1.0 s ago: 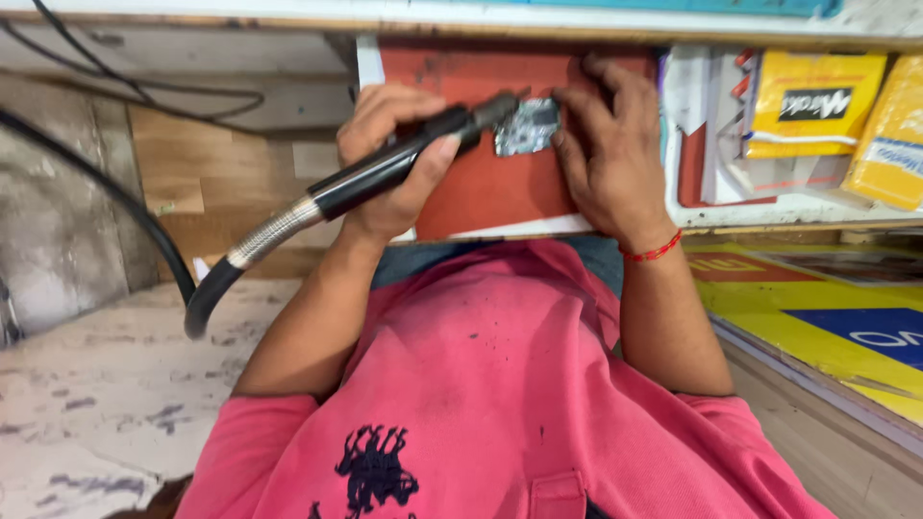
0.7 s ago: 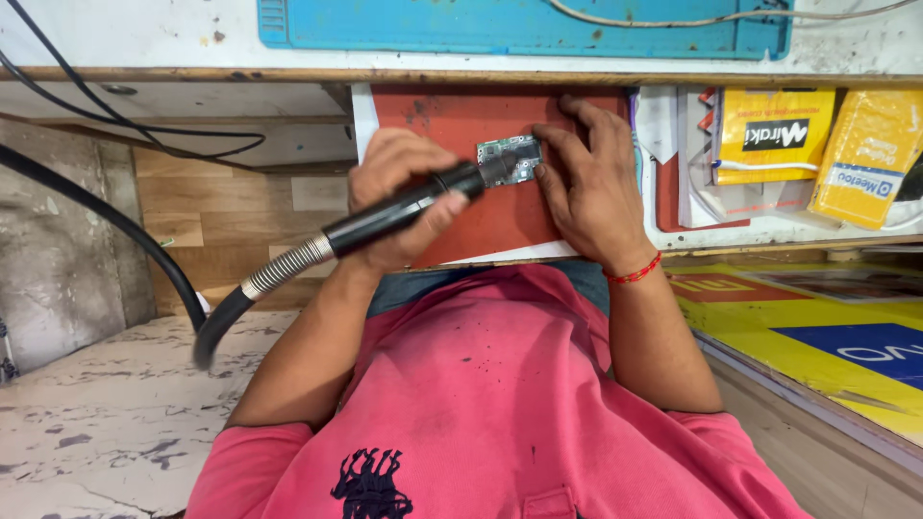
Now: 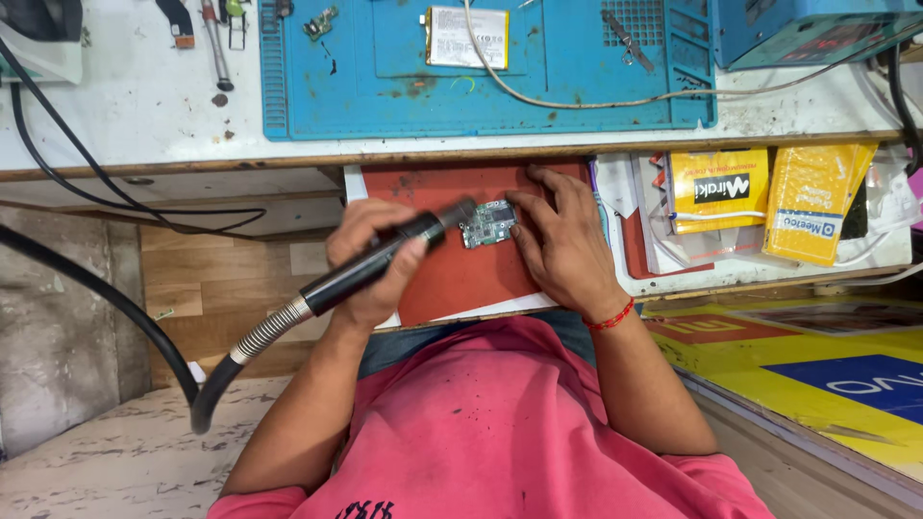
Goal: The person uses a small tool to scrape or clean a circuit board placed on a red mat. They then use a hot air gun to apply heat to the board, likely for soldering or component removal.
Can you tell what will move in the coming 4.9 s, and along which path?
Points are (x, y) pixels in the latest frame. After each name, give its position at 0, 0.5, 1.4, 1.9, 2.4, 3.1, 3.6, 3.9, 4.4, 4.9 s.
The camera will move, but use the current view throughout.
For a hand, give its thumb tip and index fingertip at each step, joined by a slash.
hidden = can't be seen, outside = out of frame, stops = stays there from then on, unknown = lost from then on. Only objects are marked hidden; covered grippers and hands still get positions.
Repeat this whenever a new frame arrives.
black hot air gun: (372, 265) (377, 268) (389, 265) (387, 272) (386, 272) (386, 265) (392, 274) (397, 287) (377, 274) (384, 274)
left hand: (425, 241)/(412, 219) (433, 256)/(425, 235) (441, 252)/(427, 223) (441, 254)/(427, 231) (445, 260)/(428, 232) (443, 249)/(424, 222) (453, 270)/(436, 232) (455, 277)/(439, 243) (426, 250)/(415, 233) (436, 260)/(428, 239)

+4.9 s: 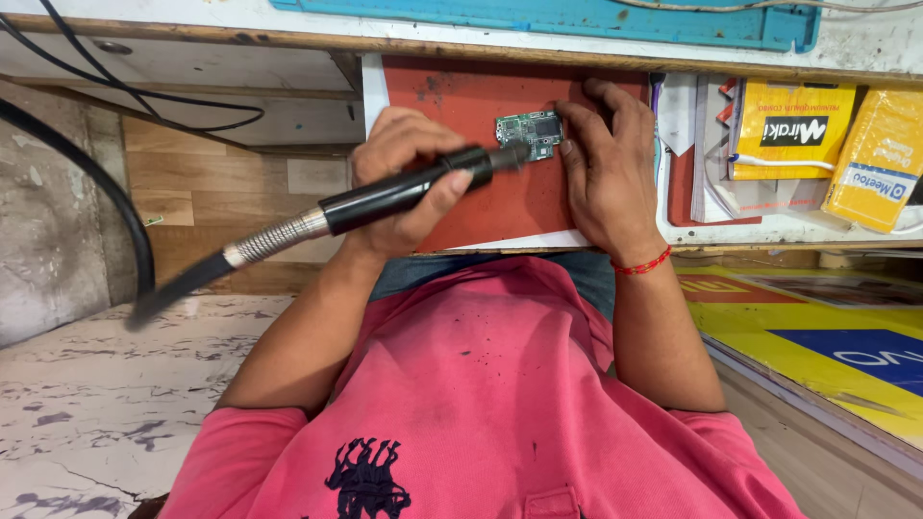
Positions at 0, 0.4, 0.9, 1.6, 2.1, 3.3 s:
black hot air gun: (404, 192) (415, 198) (414, 201) (376, 193) (376, 181) (376, 175)
left hand: (464, 180)/(456, 156) (482, 195)/(468, 155) (481, 196)/(470, 161) (433, 163)/(429, 146) (436, 156)/(429, 142) (437, 150)/(426, 126)
right hand: (563, 140)/(559, 102) (560, 147)/(559, 104) (563, 143)/(560, 102) (533, 163)/(551, 106) (546, 167)/(546, 110) (552, 152)/(569, 94)

